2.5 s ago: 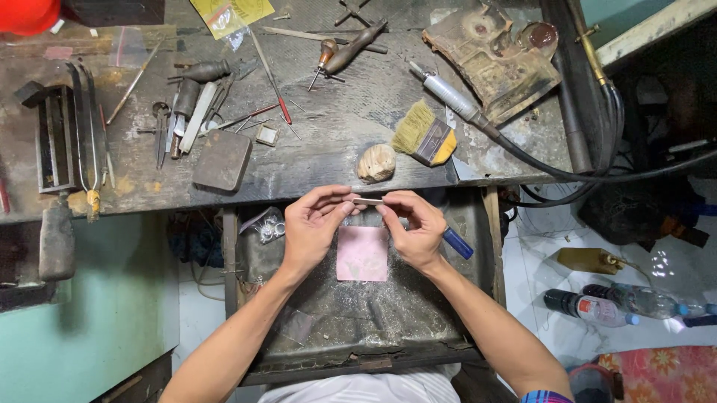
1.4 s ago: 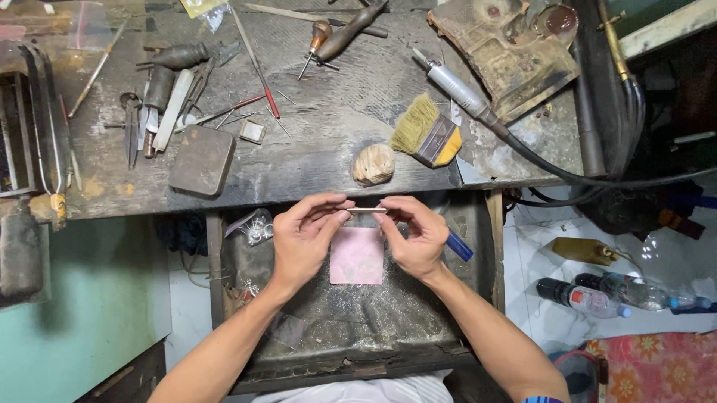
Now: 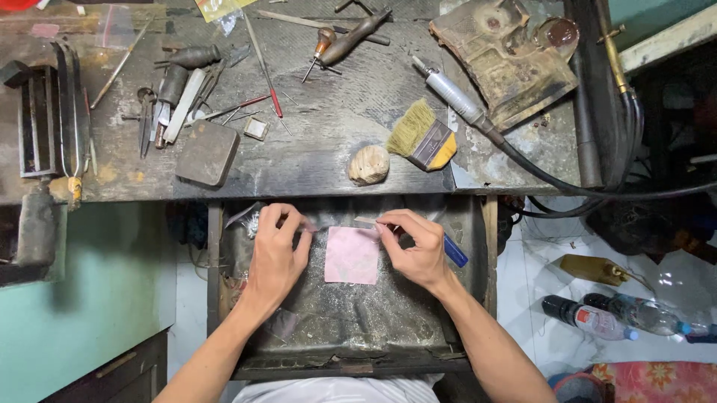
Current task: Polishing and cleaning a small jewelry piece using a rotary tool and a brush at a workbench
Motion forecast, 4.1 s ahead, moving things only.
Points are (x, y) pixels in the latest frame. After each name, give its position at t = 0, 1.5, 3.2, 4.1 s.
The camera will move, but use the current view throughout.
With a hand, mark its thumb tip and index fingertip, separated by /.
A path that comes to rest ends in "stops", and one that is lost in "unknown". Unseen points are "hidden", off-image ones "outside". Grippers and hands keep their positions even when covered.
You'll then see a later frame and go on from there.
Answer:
small flat silver strip: (367, 221) (383, 207) (378, 211) (378, 210)
small clear zip bag with red stripe: (224, 15) (224, 15) (224, 15) (210, 24)
left hand: (305, 230)/(305, 230) (302, 224)/(298, 201) unknown
right hand: (379, 222)/(375, 223) (396, 211)/(395, 209) stops

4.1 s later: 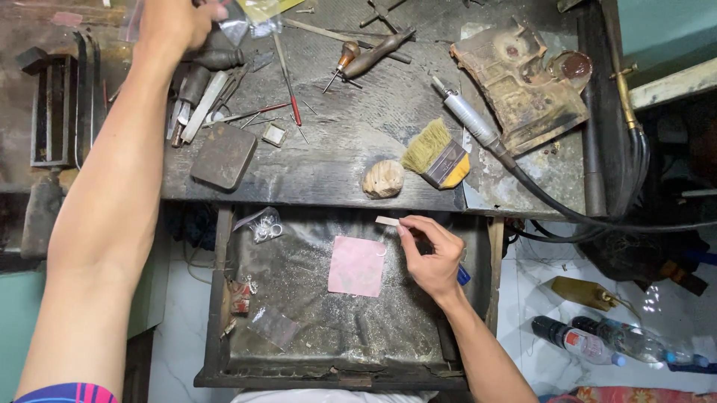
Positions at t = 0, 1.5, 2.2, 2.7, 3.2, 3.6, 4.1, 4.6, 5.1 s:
small flat silver strip: (388, 222) (389, 221) (376, 192) (375, 210) (371, 210) (368, 207) (364, 209) (362, 212) (328, 200)
right hand: (402, 226)/(402, 223) (402, 225)/(401, 223) (394, 194)/(395, 193) (386, 211)/(393, 211) (382, 210)/(386, 214) (384, 214)/(381, 225) (380, 217)/(373, 229) (379, 216)/(371, 231) (412, 216)/(413, 217)

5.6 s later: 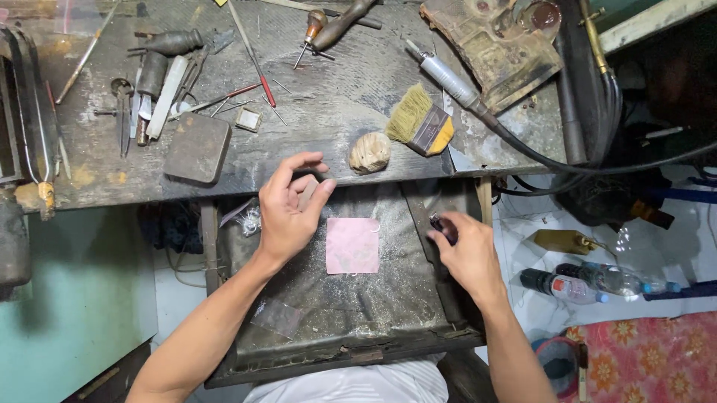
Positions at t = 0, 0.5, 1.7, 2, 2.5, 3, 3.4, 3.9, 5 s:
small flat silver strip: (308, 191) (311, 200) (285, 282) (287, 285) hidden hidden hidden hidden hidden
wide brush with yellow handle: (421, 121) (421, 121) (421, 121) (421, 121) (417, 117) (330, 271) (354, 233) (361, 215) (506, 218)
large flat file with dark handle: (429, 244) (431, 246) (322, 251) (321, 252) (309, 245) (327, 243) (323, 260) (313, 265) (440, 263)
left hand: (329, 180)/(319, 156) (340, 189)/(331, 166) (317, 269)/(317, 276) (318, 304)/(316, 278) (294, 285)/(291, 266) (308, 303)/(290, 292) (311, 309)/(297, 306) (296, 294)/(296, 312) (438, 289)/(424, 300)
right hand: (433, 233)/(437, 219) (430, 299)/(458, 290) (406, 227)/(403, 217) (435, 161)/(457, 144) (404, 142)/(447, 103) (346, 269)/(352, 262) (366, 229)/(367, 216) (358, 227)/(363, 216) (521, 221)/(520, 229)

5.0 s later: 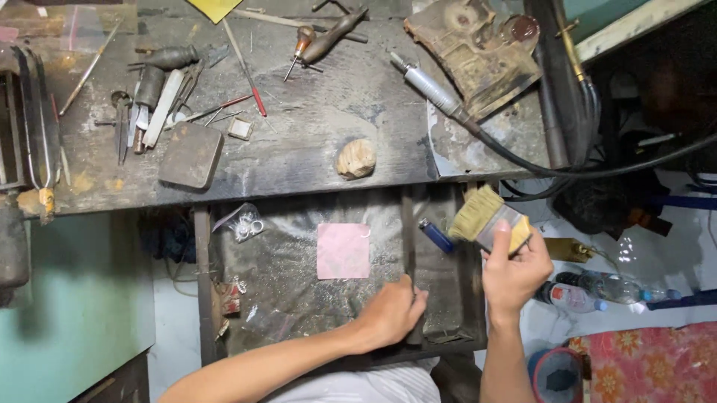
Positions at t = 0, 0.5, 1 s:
wide brush with yellow handle: (491, 222) (492, 231) (391, 251)
large flat file with dark handle: (410, 260) (456, 232) (456, 232)
left hand: (426, 293)/(413, 304) (444, 285)/(433, 281) (362, 259)/(361, 219)
right hand: (504, 224)/(504, 232) (506, 237)/(508, 240) (404, 245)/(409, 237)

